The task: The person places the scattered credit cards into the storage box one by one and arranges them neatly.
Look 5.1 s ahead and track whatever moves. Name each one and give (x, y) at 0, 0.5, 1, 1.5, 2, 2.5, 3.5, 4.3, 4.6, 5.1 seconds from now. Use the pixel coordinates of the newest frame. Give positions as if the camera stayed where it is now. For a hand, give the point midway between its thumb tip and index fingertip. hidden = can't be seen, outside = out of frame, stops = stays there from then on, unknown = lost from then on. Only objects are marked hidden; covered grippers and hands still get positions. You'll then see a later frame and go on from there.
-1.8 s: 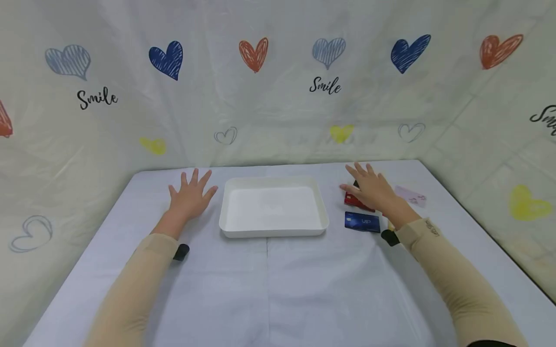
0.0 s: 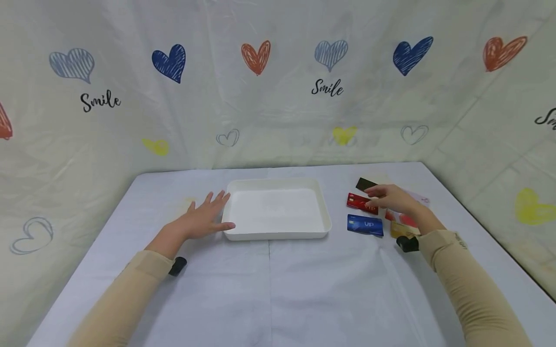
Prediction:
red VIP card: (362, 203) (362, 203) (362, 203) (364, 203) (363, 203) (362, 202) (359, 187) (328, 184) (317, 185) (299, 187)
right hand: (374, 198) (379, 206) (379, 208) (381, 207) (380, 206) (383, 201) (384, 182) (351, 176) (341, 178) (322, 179)

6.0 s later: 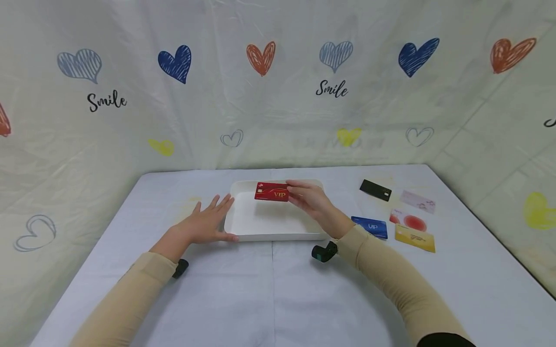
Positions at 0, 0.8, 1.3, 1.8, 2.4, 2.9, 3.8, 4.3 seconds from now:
red VIP card: (272, 192) (259, 193) (251, 196) stops
right hand: (295, 184) (280, 183) (270, 186) (271, 187) (269, 194) (269, 196) (269, 200) (272, 195)

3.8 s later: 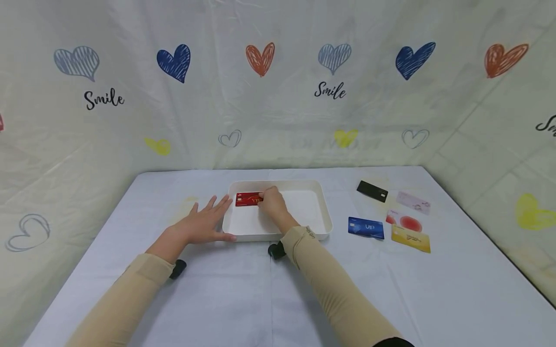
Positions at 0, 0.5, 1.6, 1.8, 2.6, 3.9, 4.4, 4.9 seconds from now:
right hand: (267, 200) (270, 195) (287, 199) (295, 204) (328, 222) (374, 226) (381, 230) (382, 231)

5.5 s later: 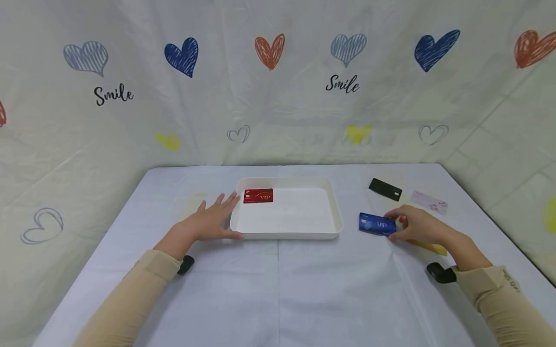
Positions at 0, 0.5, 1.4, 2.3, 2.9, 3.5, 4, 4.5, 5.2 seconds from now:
blue VIP card: (377, 225) (378, 214) (358, 204) (318, 203) (289, 207) (271, 210) (261, 213) stops
right hand: (394, 230) (395, 219) (375, 208) (335, 207) (306, 210) (286, 214) (276, 215) stops

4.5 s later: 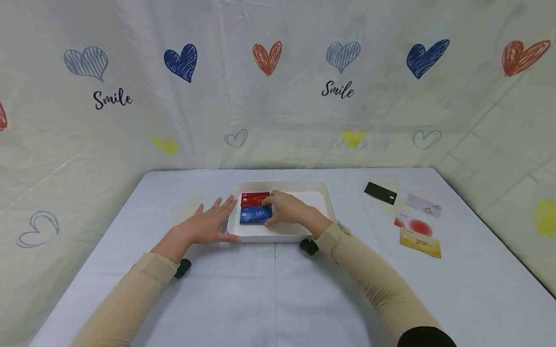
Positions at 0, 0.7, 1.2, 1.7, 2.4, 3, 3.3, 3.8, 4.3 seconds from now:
right hand: (271, 217) (270, 216) (270, 216) (270, 215) (272, 215) (287, 208) (303, 202) (340, 187) (372, 187)

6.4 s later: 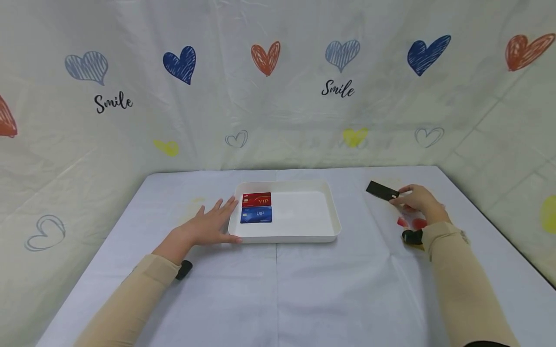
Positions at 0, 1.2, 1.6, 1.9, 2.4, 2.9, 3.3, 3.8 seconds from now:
black card: (383, 192) (386, 191) (388, 191) (390, 192) (393, 188) (382, 186) (371, 185) (347, 190)

